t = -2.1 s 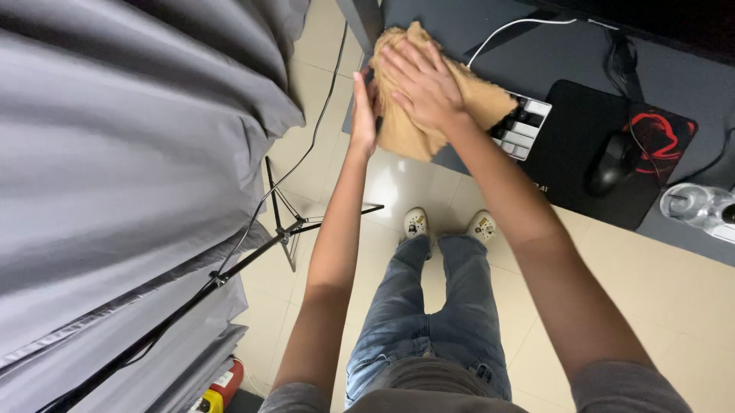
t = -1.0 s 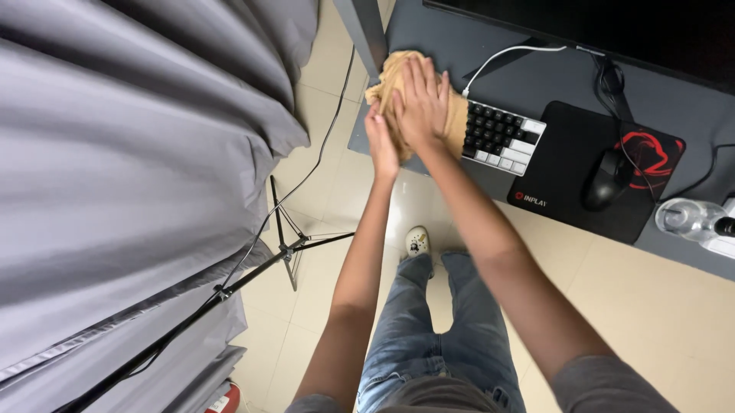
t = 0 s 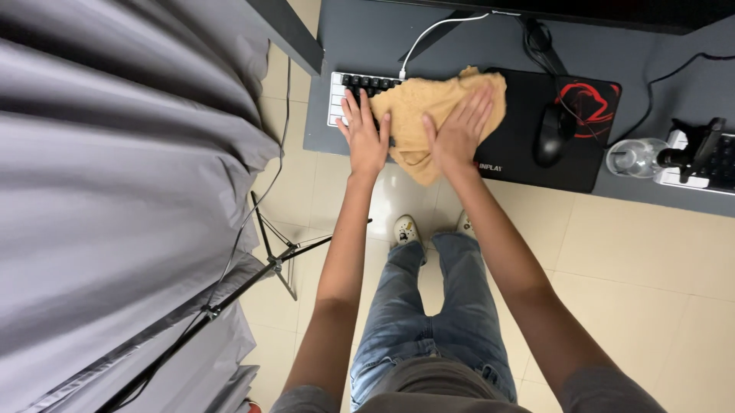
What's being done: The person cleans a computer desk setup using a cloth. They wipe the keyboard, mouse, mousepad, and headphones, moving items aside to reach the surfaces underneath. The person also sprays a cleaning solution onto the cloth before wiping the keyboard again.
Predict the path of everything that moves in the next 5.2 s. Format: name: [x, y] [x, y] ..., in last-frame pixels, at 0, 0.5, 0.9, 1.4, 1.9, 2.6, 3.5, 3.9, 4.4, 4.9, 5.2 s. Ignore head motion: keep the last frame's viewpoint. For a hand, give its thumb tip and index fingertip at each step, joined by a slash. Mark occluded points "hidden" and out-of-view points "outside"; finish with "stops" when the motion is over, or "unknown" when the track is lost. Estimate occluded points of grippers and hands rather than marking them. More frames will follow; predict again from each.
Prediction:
tan cleaning cloth: [436, 118] [444, 117] [442, 116] [482, 111] [512, 81] [493, 51] [474, 69] [484, 82] [473, 61] [482, 69] [491, 45]
white keyboard cable: [436, 24] [436, 24] [436, 24] [436, 24] [484, 27] [476, 52] outside outside outside outside [590, 77]
left hand: [388, 115]/[361, 91] [395, 119]/[366, 93] [391, 117]/[365, 91] [452, 46]/[450, 16] [497, 29]/[491, 24] [474, 65]/[470, 64] [473, 1]/[473, 1] outside outside outside outside
right hand: [424, 112]/[474, 89] [423, 117]/[451, 80] [434, 115]/[450, 88] [528, 104]/[517, 91] [539, 67]/[523, 53] outside [453, 40]/[449, 37] [440, 26]/[443, 25] [462, 19]/[458, 14] [442, 37]/[442, 31] [484, 36]/[483, 30]

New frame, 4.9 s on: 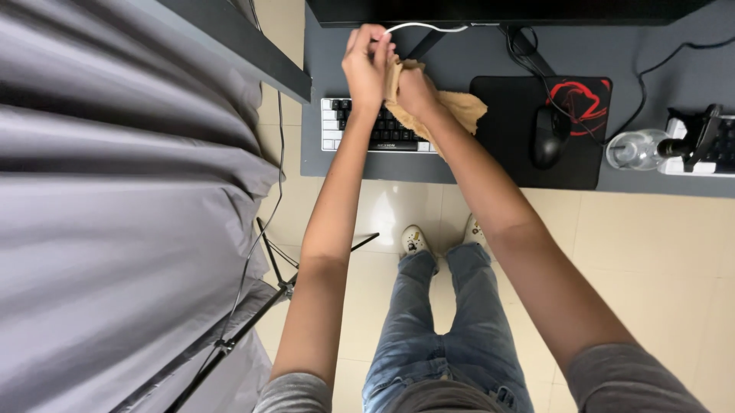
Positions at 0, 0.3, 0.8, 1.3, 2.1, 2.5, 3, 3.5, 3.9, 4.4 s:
tan cleaning cloth: [434, 109] [436, 89] [539, 213] [539, 220] [510, 221] [521, 229] [531, 233] [486, 228] [494, 177] [509, 144]
white keyboard cable: [396, 29] [491, 157] stops
black wired mouse: [549, 137] [549, 137] [549, 137] [512, 178] [521, 221] [525, 246] [502, 280] [492, 297] [514, 298] [510, 242]
left hand: [388, 35]/[386, 35] [376, 46]/[372, 35] [511, 160]/[499, 132] [511, 192]/[488, 152] [494, 238]/[493, 206] [508, 224]/[504, 207] [482, 253]/[480, 233] [483, 255]/[480, 251] [503, 261]/[508, 263] [515, 198]/[521, 196]
right hand: [392, 84]/[391, 78] [428, 83]/[428, 76] [585, 216]/[555, 185] [552, 214]/[536, 201] [498, 229]/[523, 195] [508, 228]/[515, 209] [508, 237]/[497, 215] [485, 215]/[468, 214] [500, 160]/[485, 162] [528, 113]/[509, 111]

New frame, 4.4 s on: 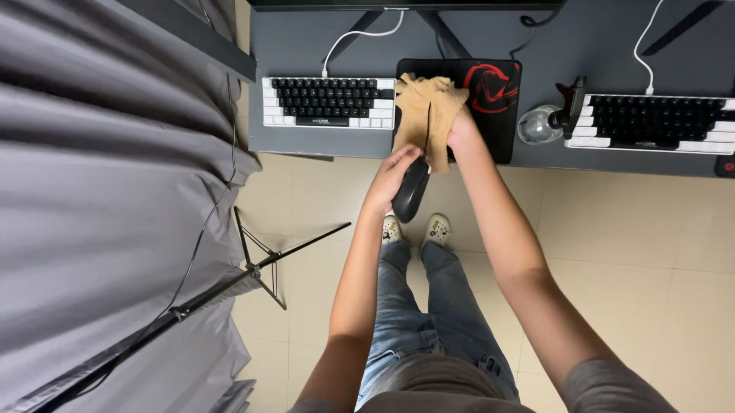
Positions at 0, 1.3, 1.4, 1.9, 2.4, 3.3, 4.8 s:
tan cleaning cloth: [427, 115] [431, 53] [430, 51] [448, 89] [484, 151] [527, 148] [504, 170]
black wired mouse: [410, 190] [424, 144] [423, 145] [425, 150] [451, 119] [443, 137] [443, 137]
left hand: [414, 152]/[422, 152] [427, 108]/[434, 115] [428, 108]/[435, 117] [422, 116]/[427, 119] [447, 99]/[440, 87] [446, 99]/[434, 73] [435, 86]/[421, 59]
right hand: [440, 85]/[424, 84] [430, 16]/[426, 13] [433, 11]/[427, 8] [465, 67]/[460, 64] [491, 132]/[486, 125] [555, 138]/[542, 127] [521, 159]/[510, 149]

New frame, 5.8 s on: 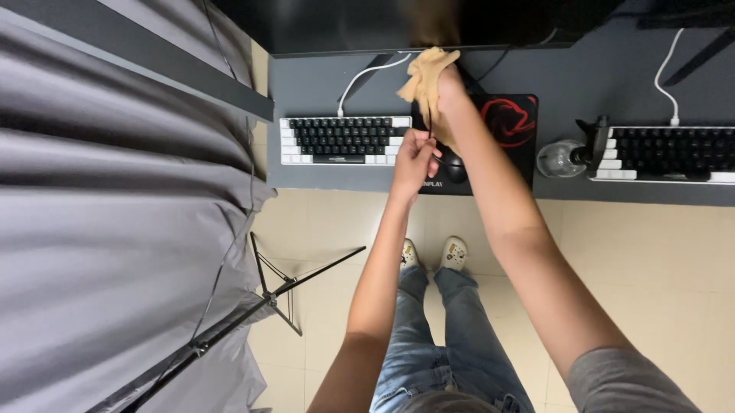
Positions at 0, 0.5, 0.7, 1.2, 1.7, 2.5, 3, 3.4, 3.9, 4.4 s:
tan cleaning cloth: [430, 83] [440, 103] [450, 132] [456, 218] [499, 282] [575, 211] [489, 218] [531, 181] [476, 233] [487, 207]
left hand: [432, 141]/[432, 139] [428, 145]/[428, 137] [415, 146]/[420, 142] [443, 186]/[458, 185] [410, 195]/[419, 196] [480, 213]/[472, 211] [489, 243]/[482, 237] [434, 260]/[429, 263] [487, 250]/[471, 257] [488, 260]/[494, 257]
right hand: [414, 63]/[409, 77] [419, 94]/[415, 105] [433, 124]/[429, 130] [450, 210]/[449, 207] [490, 298]/[489, 274] [586, 205]/[578, 191] [498, 188]/[488, 169] [570, 150]/[544, 143] [514, 198]/[500, 184] [512, 204]/[492, 188]

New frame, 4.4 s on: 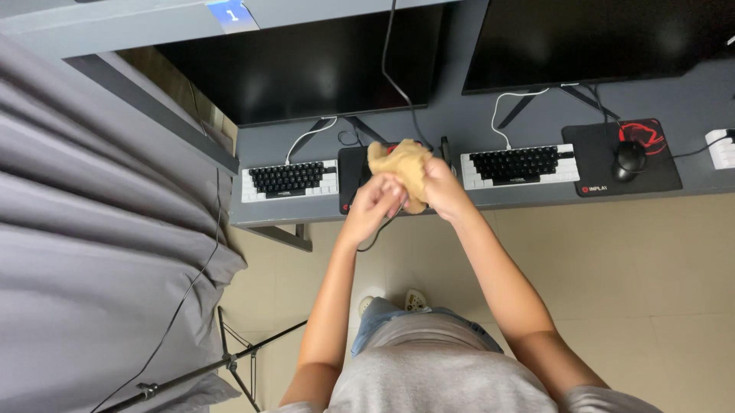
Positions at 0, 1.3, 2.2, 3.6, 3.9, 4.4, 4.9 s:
tan cleaning cloth: [402, 170] [406, 172] [367, 120] [393, 35] [404, 101] [432, 141] [389, 143]
black wired headphones: hidden hidden hidden outside outside [361, 94] [357, 115]
left hand: [400, 191]/[405, 190] [420, 199]/[414, 180] [389, 174]/[391, 171] [347, 22]/[351, 20] [330, 4]/outside [351, 83]/[356, 63] [353, 119]/[372, 115]
right hand: [417, 165]/[402, 156] [417, 169]/[408, 173] [386, 102]/[371, 103] outside [418, 71]/[410, 56] [435, 132]/[430, 118] [376, 172]/[381, 157]

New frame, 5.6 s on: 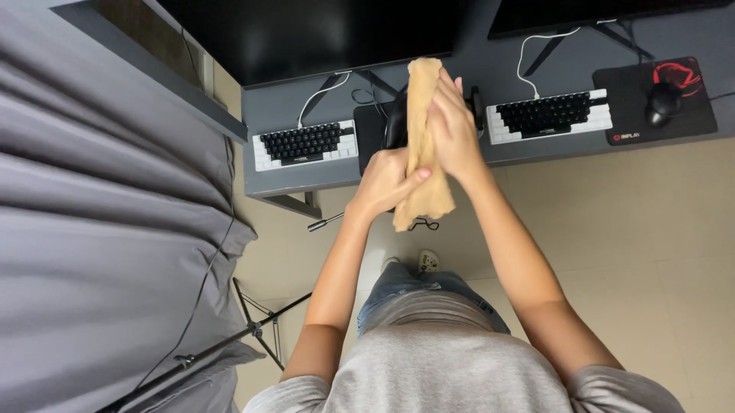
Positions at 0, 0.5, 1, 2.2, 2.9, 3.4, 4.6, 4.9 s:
tan cleaning cloth: [423, 149] [438, 122] [460, 169] [436, 148] [435, 171] [450, 160] [425, 168] [411, 163]
black wired headphones: [399, 132] [424, 177] [438, 166] [446, 98] [449, 116] [415, 104] [379, 115] [423, 105]
left hand: [435, 170]/[416, 165] [427, 175]/[431, 173] [425, 183]/[431, 184] [420, 138]/[398, 119] [408, 143]/[399, 127] [377, 137]/[393, 130] [359, 151]/[363, 139] [394, 153]/[376, 134]
right hand: [437, 102]/[429, 81] [455, 115]/[442, 101] [475, 127]/[444, 120] [440, 167]/[432, 179] [409, 159]/[411, 113] [414, 184]/[436, 158] [428, 181]/[406, 150] [398, 143]/[388, 125]

